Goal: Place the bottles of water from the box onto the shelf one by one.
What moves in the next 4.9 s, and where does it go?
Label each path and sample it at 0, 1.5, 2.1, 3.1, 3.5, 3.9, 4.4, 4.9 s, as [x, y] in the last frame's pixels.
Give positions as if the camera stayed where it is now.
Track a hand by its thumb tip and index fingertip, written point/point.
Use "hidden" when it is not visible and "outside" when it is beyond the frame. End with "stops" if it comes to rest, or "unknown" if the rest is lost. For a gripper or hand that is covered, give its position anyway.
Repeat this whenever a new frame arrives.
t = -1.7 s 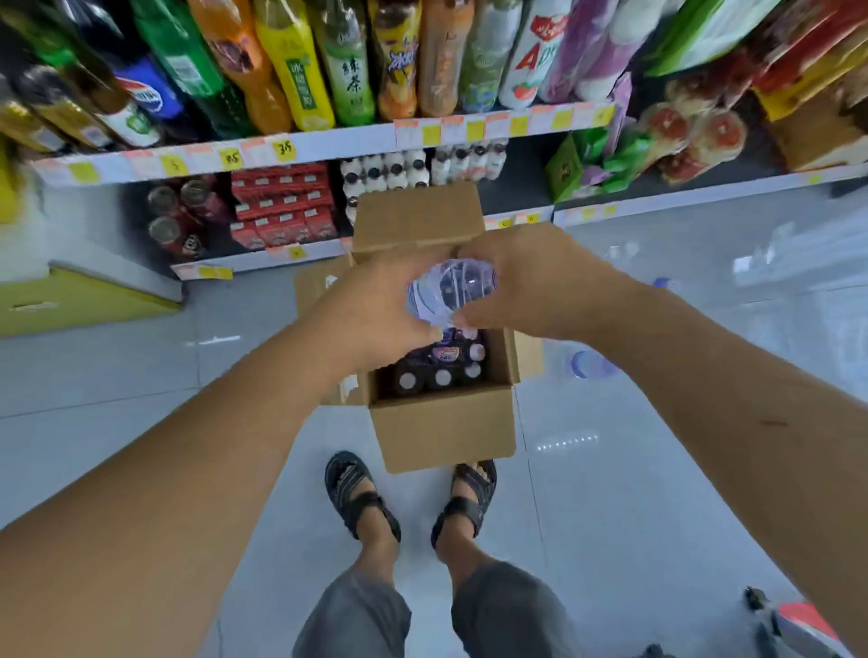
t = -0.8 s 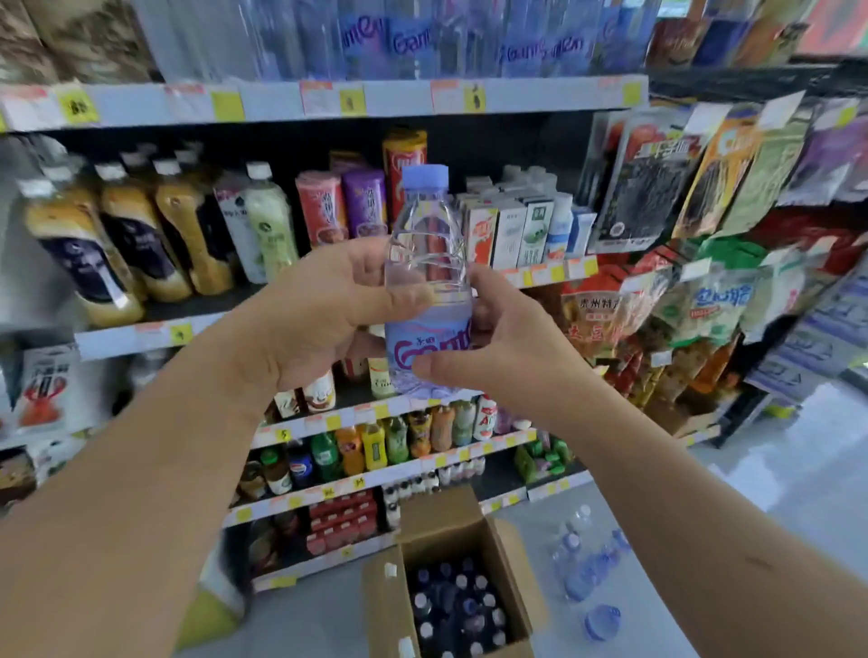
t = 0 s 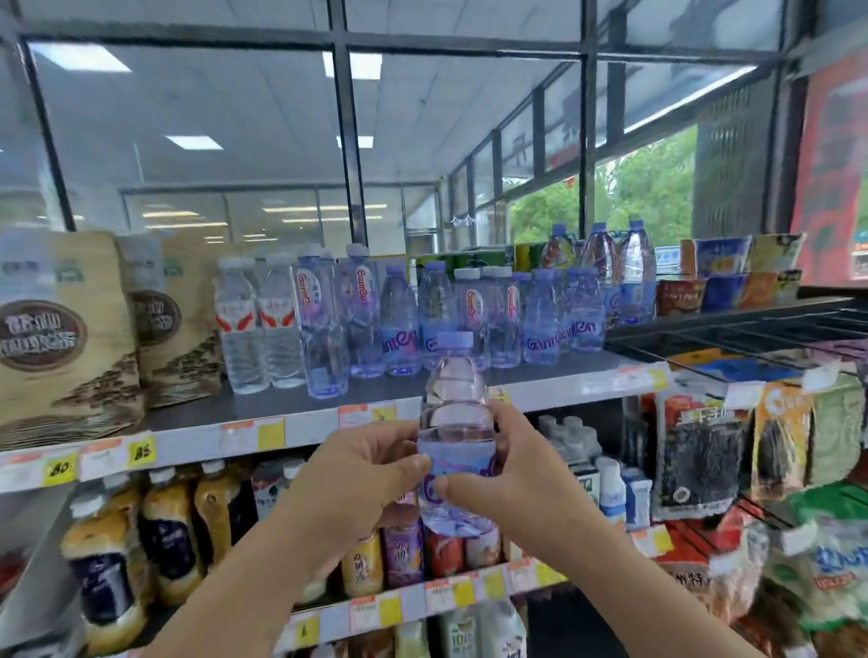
small blue-capped Ganten water bottle: [456, 434] [407, 336] hidden hidden hidden hidden [405, 334] [405, 334]
small blue-capped Ganten water bottle: hidden hidden hidden outside outside outside outside [516, 506]
left hand: [426, 460]/[446, 438] [406, 365]/[405, 346] [423, 565]/[433, 545] outside outside outside outside [526, 591]/[521, 495]
right hand: [437, 484]/[452, 419] [400, 369]/[412, 337] [437, 559]/[441, 531] outside outside outside outside [505, 538]/[499, 495]

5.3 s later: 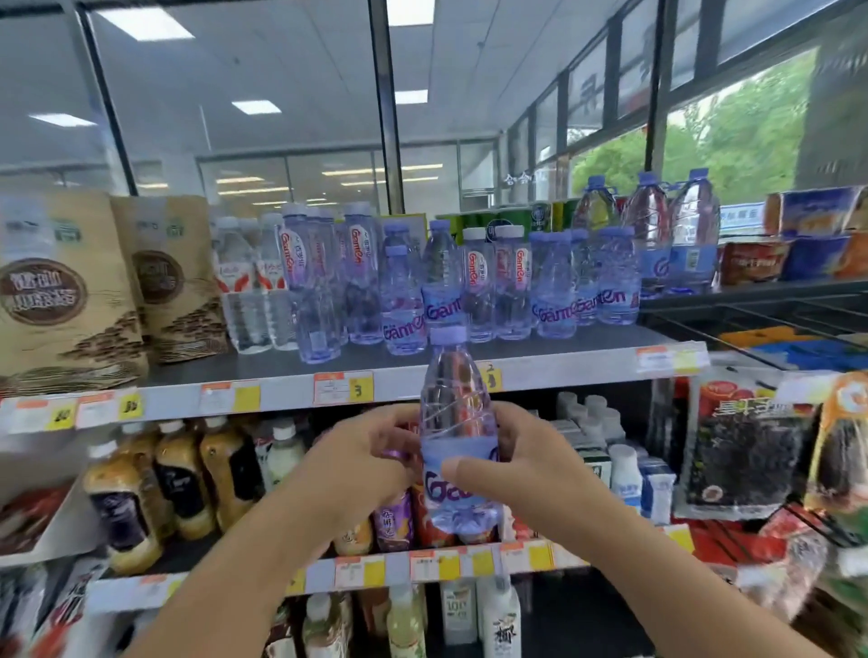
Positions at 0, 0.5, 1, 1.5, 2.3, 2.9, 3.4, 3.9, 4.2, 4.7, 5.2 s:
small blue-capped Ganten water bottle: [401, 301] [401, 301] [401, 301] [401, 301] [401, 301] [401, 301] [401, 301] [401, 301] [401, 301] [414, 303] [591, 294]
small blue-capped Ganten water bottle: [457, 431] [418, 342] [443, 294] [430, 307] [507, 302] [622, 288] [599, 284] stops
left hand: [413, 479]/[449, 417] [392, 380]/[412, 345] [412, 337]/[435, 301] [405, 346]/[433, 318] [465, 341]/[477, 305] [581, 337]/[589, 313] [556, 338]/[564, 317] [489, 347]/[498, 328] [398, 353]/[405, 352] [383, 342]/[392, 317] [544, 331]/[540, 303]
right hand: [446, 467]/[446, 429] [398, 367]/[411, 343] [432, 314]/[441, 301] [414, 328]/[431, 304] [494, 330]/[513, 305] [610, 314]/[621, 288] [588, 309]/[612, 284] [546, 294]/[558, 282] [407, 336]/[426, 308] [397, 332]/[431, 315] [572, 326]/[596, 302]

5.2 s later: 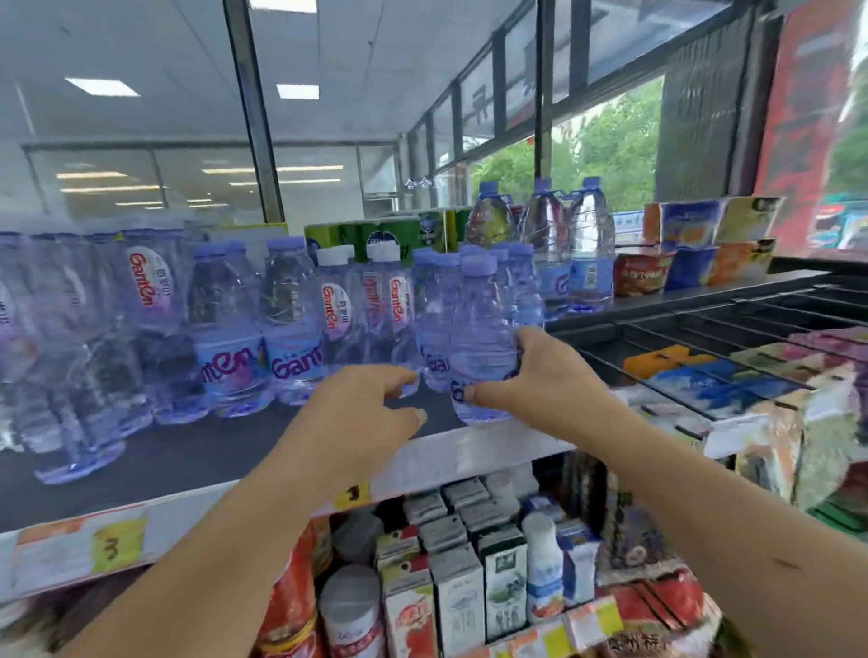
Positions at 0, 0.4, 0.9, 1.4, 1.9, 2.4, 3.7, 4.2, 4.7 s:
small blue-capped Ganten water bottle: [481, 342] [570, 324] [542, 314] stops
left hand: [420, 403]/[416, 356] [501, 384]/[490, 351] [473, 390]/[466, 362] [477, 390]/[472, 360] [433, 460]/[435, 423] outside outside outside unknown
right hand: [459, 389]/[490, 348] [557, 362]/[577, 338] [535, 350]/[543, 333] [538, 352]/[549, 319] [494, 414]/[504, 379] outside outside outside unknown

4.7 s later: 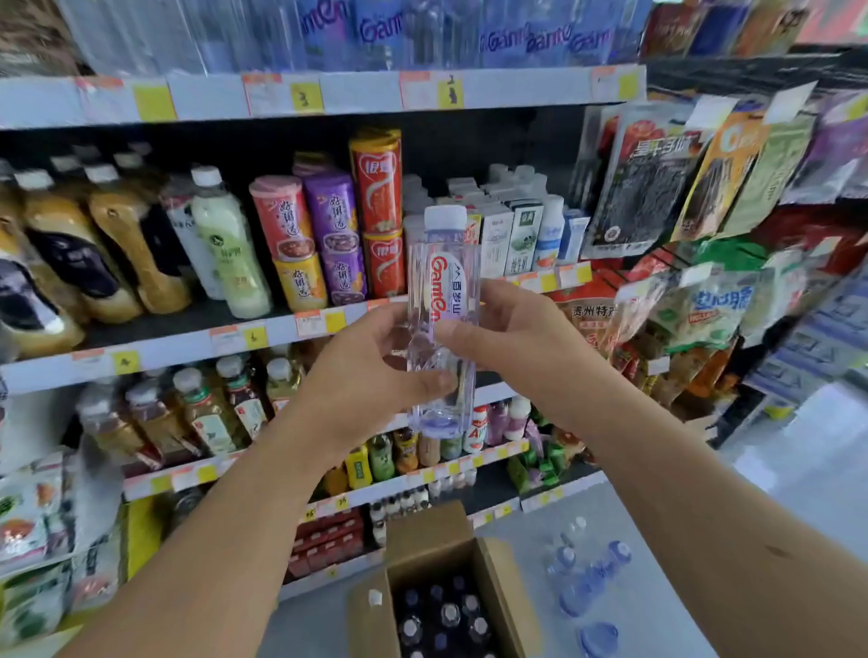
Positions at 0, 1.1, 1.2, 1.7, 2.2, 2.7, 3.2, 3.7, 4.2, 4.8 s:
small white-capped Ganten water bottle: [442, 323] outside outside outside outside outside stops
tall white-capped Ganten water bottle: [477, 631] [477, 631] [477, 631] [477, 631] [477, 631] [477, 631] [477, 631] [477, 631] [475, 639] [448, 568]
left hand: [459, 375]/[447, 318] outside [484, 10]/outside [482, 50]/[464, 0] [486, 44]/outside [506, 100]/[490, 66] [439, 478]/[437, 455] [447, 630]/[438, 602] [448, 657]/[441, 630] [459, 584]/[454, 543]
right hand: [433, 328]/[430, 301] outside outside [477, 24]/outside [481, 18]/[499, 2] [504, 89]/[512, 72] [471, 489]/[479, 483] [474, 629]/[473, 619] [475, 634]/[473, 619] [444, 546]/[442, 535]

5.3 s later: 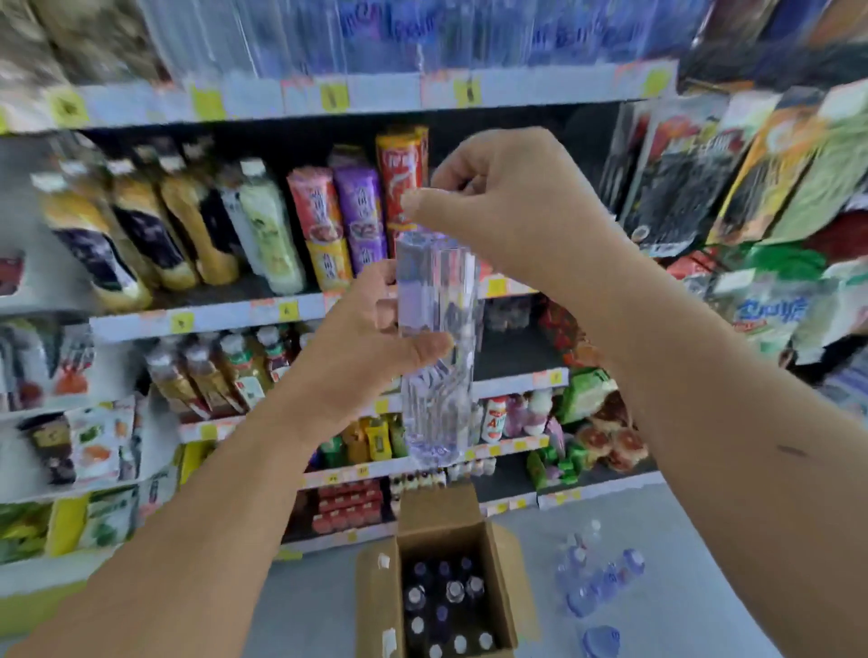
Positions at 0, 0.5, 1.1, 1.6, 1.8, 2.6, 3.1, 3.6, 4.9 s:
tall white-capped Ganten water bottle: [435, 339] [473, 143] [384, 92] [265, 78] [281, 47] outside outside outside hidden
left hand: [460, 334]/[434, 256] [471, 115]/[481, 105] [392, 63]/[387, 32] [293, 56]/[306, 22] [309, 19]/outside outside outside [292, 12]/[302, 2] [407, 524]/[406, 515]
right hand: [410, 195]/[449, 210] [422, 234]/[451, 170] [334, 185]/[389, 97] [252, 139]/[281, 58] [264, 110]/[307, 39] outside [282, 7]/outside [282, 12]/outside [437, 544]/[437, 532]

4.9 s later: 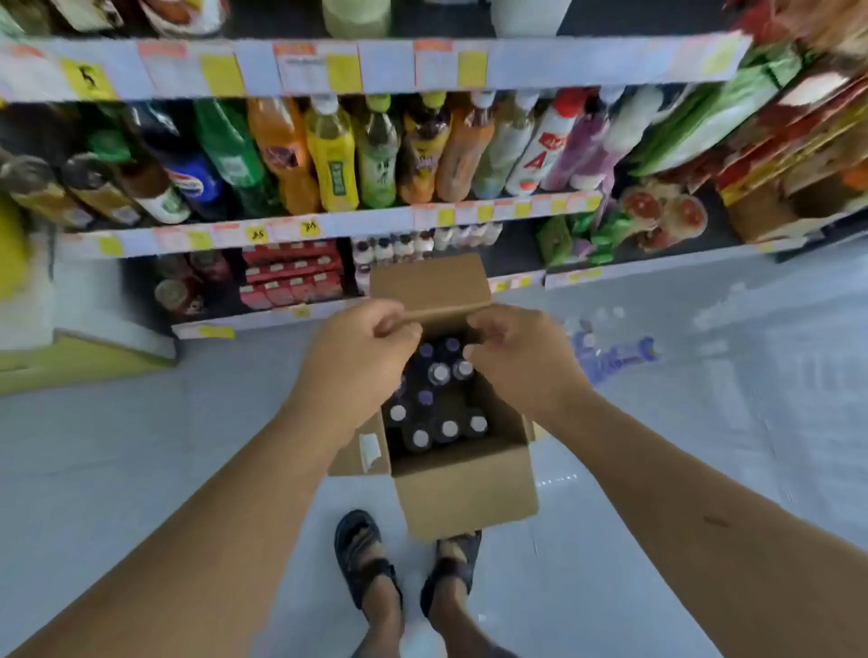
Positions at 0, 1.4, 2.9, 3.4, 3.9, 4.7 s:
left hand: [417, 318]/[410, 298] [530, 424]/[521, 335] unknown
right hand: [468, 349]/[465, 328] [542, 358]/[535, 345] unknown

